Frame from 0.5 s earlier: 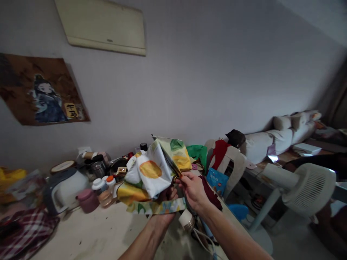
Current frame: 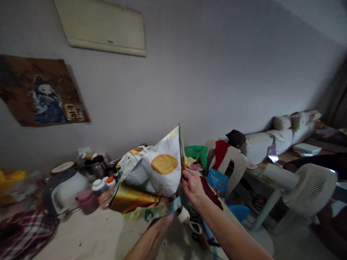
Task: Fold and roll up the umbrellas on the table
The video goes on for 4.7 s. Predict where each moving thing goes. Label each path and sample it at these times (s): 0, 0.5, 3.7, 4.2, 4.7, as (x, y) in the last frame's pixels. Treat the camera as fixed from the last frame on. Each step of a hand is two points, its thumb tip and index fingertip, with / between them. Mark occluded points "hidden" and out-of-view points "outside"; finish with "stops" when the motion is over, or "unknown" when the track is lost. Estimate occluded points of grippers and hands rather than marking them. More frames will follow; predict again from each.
yellow, green and white patterned umbrella: (155, 175) (157, 169) hidden (166, 194) (144, 175)
right hand: (181, 171)/(183, 169) (183, 166)/(185, 163) (193, 228)/(195, 222) (173, 172)/(164, 141) (204, 164)/(198, 151)

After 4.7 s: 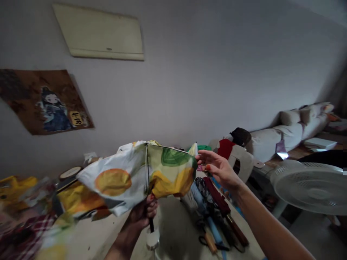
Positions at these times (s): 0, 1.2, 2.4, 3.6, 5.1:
yellow, green and white patterned umbrella: (145, 179) (163, 178) (162, 179) (157, 187) (154, 184)
right hand: (206, 166)/(200, 152) (184, 183)/(184, 185) (192, 185)/(188, 181) (173, 216)/(171, 209) (201, 168)/(203, 168)

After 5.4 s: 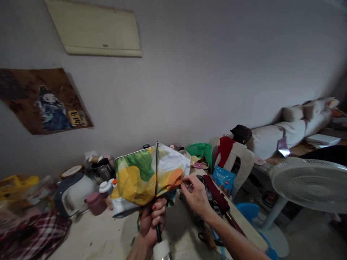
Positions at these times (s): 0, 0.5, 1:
right hand: (184, 184)/(181, 182) (188, 184)/(183, 184) (192, 185)/(187, 182)

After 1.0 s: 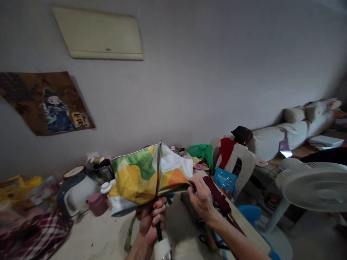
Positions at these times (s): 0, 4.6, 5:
left hand: (154, 201)/(151, 205) (168, 192)/(166, 201) unknown
right hand: (193, 186)/(187, 183) (192, 182)/(193, 180) (166, 210)/(162, 200)

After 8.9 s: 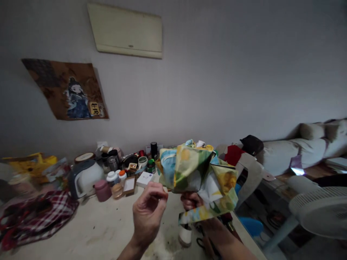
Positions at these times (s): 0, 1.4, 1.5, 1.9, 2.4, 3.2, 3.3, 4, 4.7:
yellow, green and white patterned umbrella: (194, 177) (187, 183) (187, 182) (189, 179) (194, 176) (195, 176) (197, 176) (199, 178) (201, 176)
left hand: (166, 192)/(166, 195) (150, 177)/(155, 182) (152, 174)/(157, 180) (147, 170)/(153, 165) (171, 181)/(167, 177) (171, 171)/(172, 164) (167, 175)/(170, 168) (159, 173)/(158, 171) (156, 177)/(156, 180)

